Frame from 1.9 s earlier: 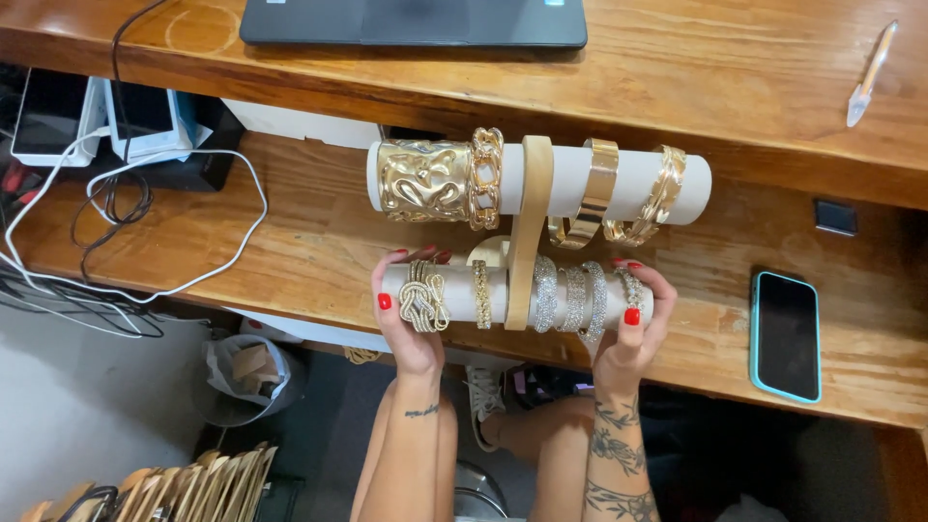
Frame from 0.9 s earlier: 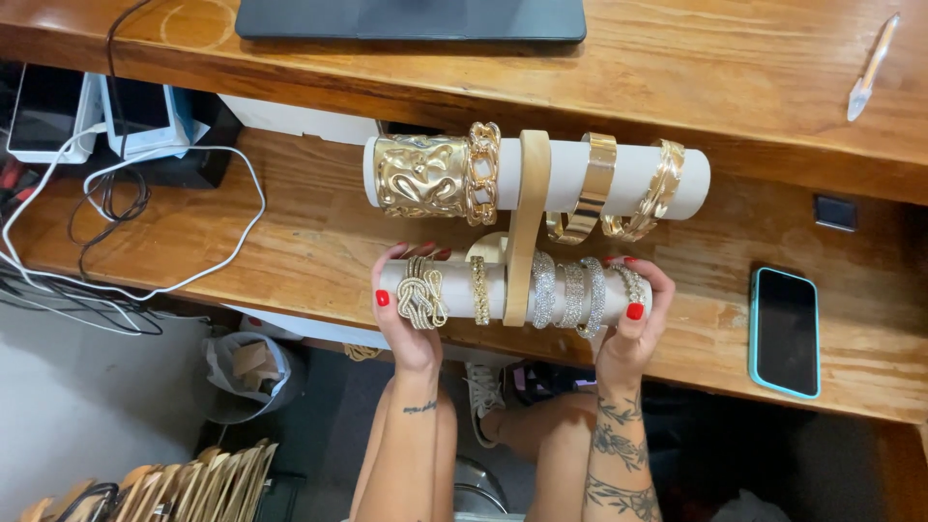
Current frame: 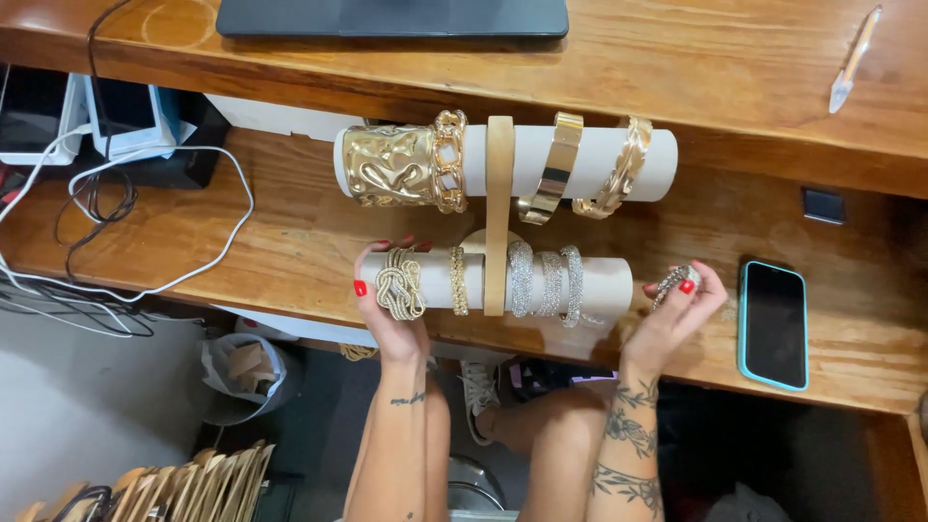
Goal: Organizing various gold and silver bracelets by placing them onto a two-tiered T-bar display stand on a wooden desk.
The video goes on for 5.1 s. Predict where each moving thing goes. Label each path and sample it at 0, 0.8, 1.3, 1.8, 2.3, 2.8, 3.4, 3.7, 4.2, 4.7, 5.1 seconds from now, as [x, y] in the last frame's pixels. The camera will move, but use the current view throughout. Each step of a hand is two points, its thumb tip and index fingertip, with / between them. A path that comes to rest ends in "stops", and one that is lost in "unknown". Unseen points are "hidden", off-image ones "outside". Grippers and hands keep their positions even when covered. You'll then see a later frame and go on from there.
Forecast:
pale rhinestone bracelet: [670, 286] [629, 280] [629, 280] [629, 280] [629, 280] [629, 280] [629, 280] [629, 280] [629, 280] [629, 280] hidden
braided gold bangle: [626, 170] [626, 170] [637, 180] [715, 188] [641, 233] [618, 233] stops
smooth gold open cuff: [555, 170] [555, 170] [555, 170] [555, 170] [555, 170] [555, 170] [558, 171] [677, 181] [703, 247] [686, 250] [685, 250]
left hand: [357, 280]/[384, 245] [361, 286]/[387, 249] [363, 285]/[389, 252] [374, 282]/[389, 251] [364, 286]/[387, 249] [366, 285]/[388, 249] [373, 291]/[391, 250] [373, 287]/[391, 250] [364, 287]/[387, 250] [364, 287]/[385, 250] [352, 305]/[384, 245]
right hand: [696, 285]/[702, 269] [718, 261]/[697, 243] [638, 218]/[676, 211] [683, 222]/[696, 224] [628, 245]/[625, 248] [678, 236]/[677, 215] [561, 260]/[543, 226] [630, 263]/[624, 229] [671, 273]/[669, 279] [654, 265]/[659, 266] [648, 270]/[614, 231]

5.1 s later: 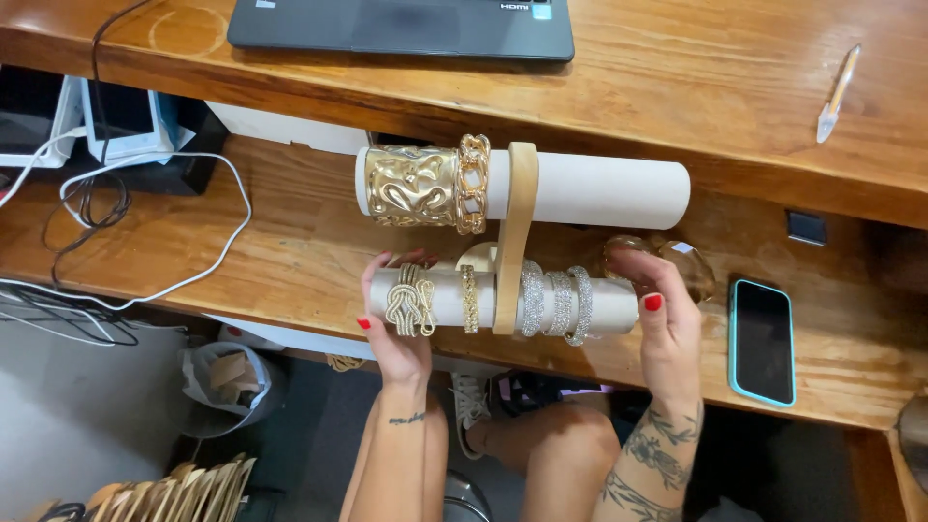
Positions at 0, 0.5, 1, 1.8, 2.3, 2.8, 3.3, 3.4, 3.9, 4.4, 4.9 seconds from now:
gold rope knot bracelet: [403, 303] [406, 298] [358, 298] [365, 241] stops
thin gold bow bracelet: [425, 307] [425, 307] [425, 307] [425, 307] [427, 308] [410, 302] [323, 261] [339, 256] [345, 246] stops
gold beaded bracelet: [470, 299] [470, 299] [470, 299] [470, 299] [470, 299] [470, 299] [470, 299] [470, 299] [470, 299] [470, 299] [421, 301]
left hand: [360, 316]/[390, 256] [416, 330]/[389, 254] [326, 258]/[319, 255] [373, 284]/[374, 249] [445, 351]/[444, 265] [432, 340]/[417, 264] [348, 264]/[303, 236] [363, 266]/[326, 233] [338, 245]/[318, 225] [479, 344]/[479, 263] [423, 334]/[427, 268]
right hand: [654, 287]/[619, 249] [602, 274]/[589, 264] [604, 269]/[589, 262] [604, 269]/[589, 264] [605, 268]/[588, 264] [608, 269]/[590, 263] [607, 266]/[589, 262] [608, 267]/[592, 262] [607, 266]/[590, 263] [608, 275]/[593, 270] [608, 276]/[591, 270]

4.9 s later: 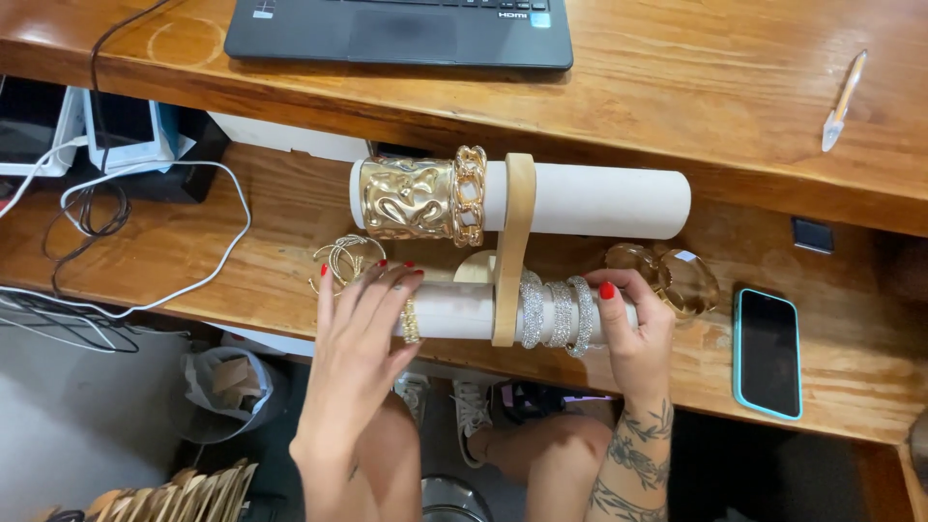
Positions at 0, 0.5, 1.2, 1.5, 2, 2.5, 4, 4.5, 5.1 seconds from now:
gold beaded bracelet: [410, 316] [353, 304] [361, 297] stops
wide hammered gold cuff: [406, 199] [406, 199] [406, 199] [406, 199] [312, 202] [396, 234] hidden [397, 244] [397, 244]
gold chain link bracelet: [468, 196] [468, 196] [468, 196] [468, 196] [468, 196] [468, 196] [406, 202] [265, 213] [317, 238]
left hand: [416, 346]/[419, 280] [371, 335]/[354, 268] [348, 278]/[324, 250] [419, 266]/[393, 174] [331, 232]/[298, 167] [417, 242]/[377, 194] [408, 246]/[441, 165] [296, 250]/[271, 163] [351, 253]/[309, 207]

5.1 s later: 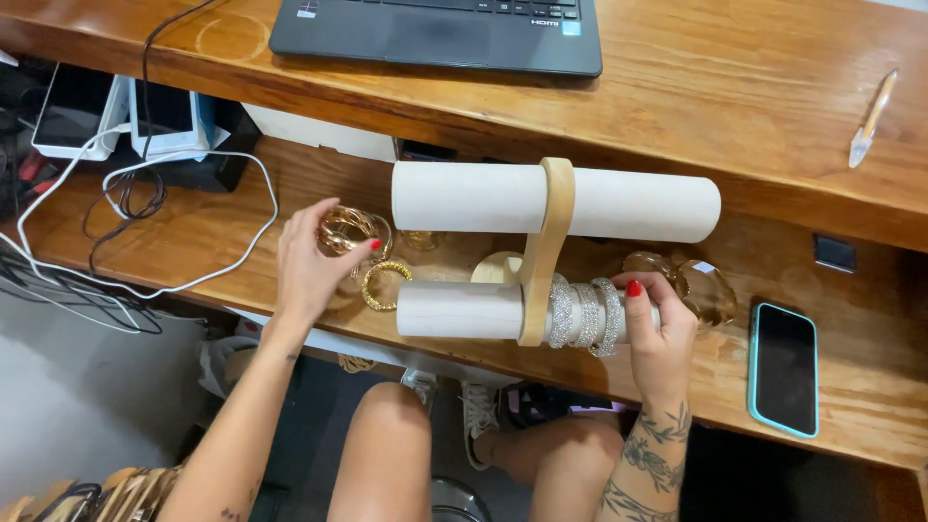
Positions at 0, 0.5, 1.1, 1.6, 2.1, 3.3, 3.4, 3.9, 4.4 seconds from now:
gold chain link bracelet: [345, 232] [342, 205] [351, 208] stops
left hand: [378, 248]/[340, 201] [372, 207]/[330, 193] [373, 209]/[335, 196] [406, 297]/[423, 268] [389, 306]/[416, 273] [404, 325]/[409, 281] [404, 326]/[412, 282] [391, 326]/[404, 278] [389, 327]/[404, 279]
right hand: [633, 278]/[614, 278] [634, 278]/[614, 279] [634, 279]/[612, 278] [733, 287]/[709, 285] [631, 341]/[630, 319] [660, 349]/[663, 354] [657, 350]/[666, 354] [639, 359]/[654, 287] [646, 362]/[647, 278]

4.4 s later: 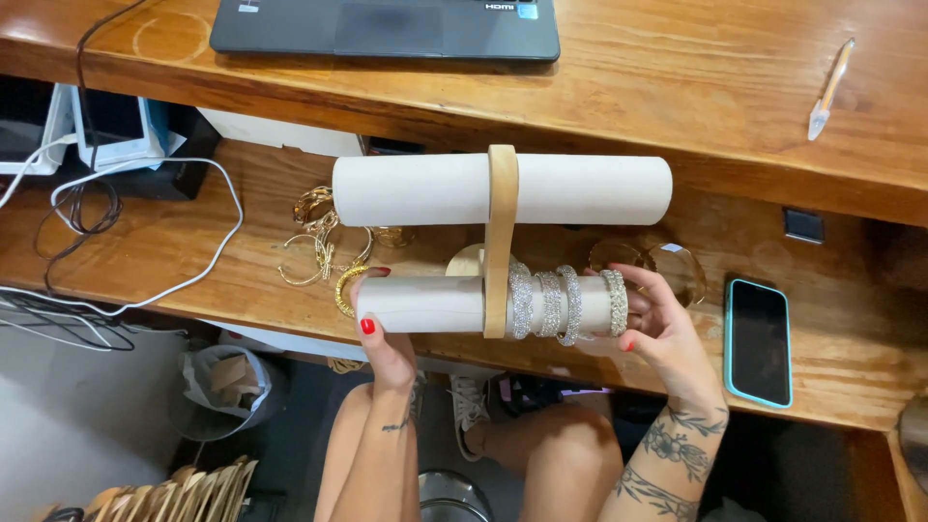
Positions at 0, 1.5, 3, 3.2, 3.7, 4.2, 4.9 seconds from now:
braided gold bangle: [618, 260] [618, 260] [644, 255] [652, 255] [721, 259] [749, 281] [728, 274]
smooth gold open cuff: [674, 273] [674, 273] [648, 252] [649, 252] [692, 261] [719, 269] [705, 253]
right hand: [617, 339]/[616, 256] [630, 320]/[604, 254] [683, 263]/[661, 262] [694, 263]/[671, 262] [750, 287]/[732, 270] [755, 309]/[746, 302] [741, 306]/[741, 288]

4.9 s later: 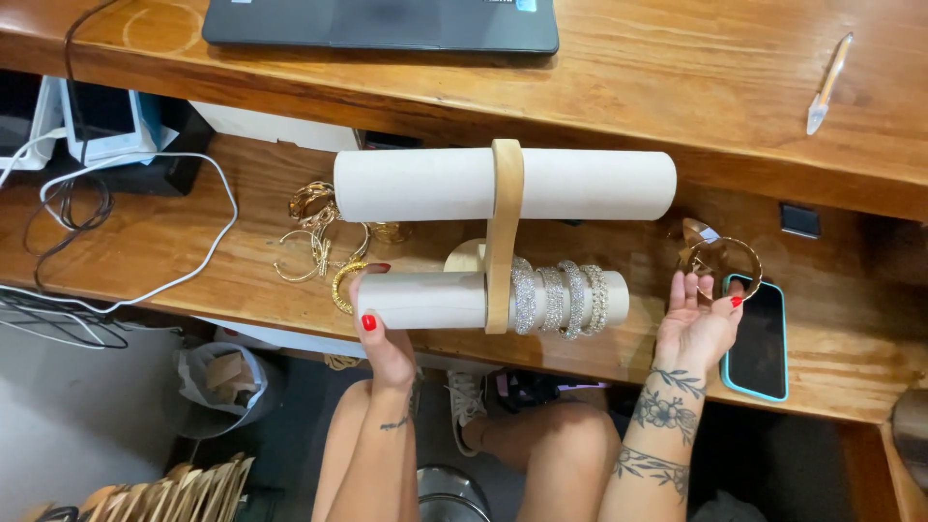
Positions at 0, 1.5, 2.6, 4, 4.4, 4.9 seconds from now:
braided gold bangle: [725, 271] [554, 195] stops
smooth gold open cuff: [702, 249] [681, 257] [628, 206] [616, 199] stops
wide hammered gold cuff: [387, 231] [387, 231] [387, 231] [287, 173] [347, 177] [450, 175]
left hand: [364, 316]/[376, 267] [362, 314]/[378, 260] [359, 315]/[377, 263] [277, 170]/[286, 178] [332, 175]/[276, 139] [456, 193]/[402, 121]
right hand: [738, 303]/[737, 285] [683, 255]/[677, 247] [612, 254]/[614, 244] [639, 303]/[611, 267] [639, 303]/[611, 266] [631, 307]/[611, 266]

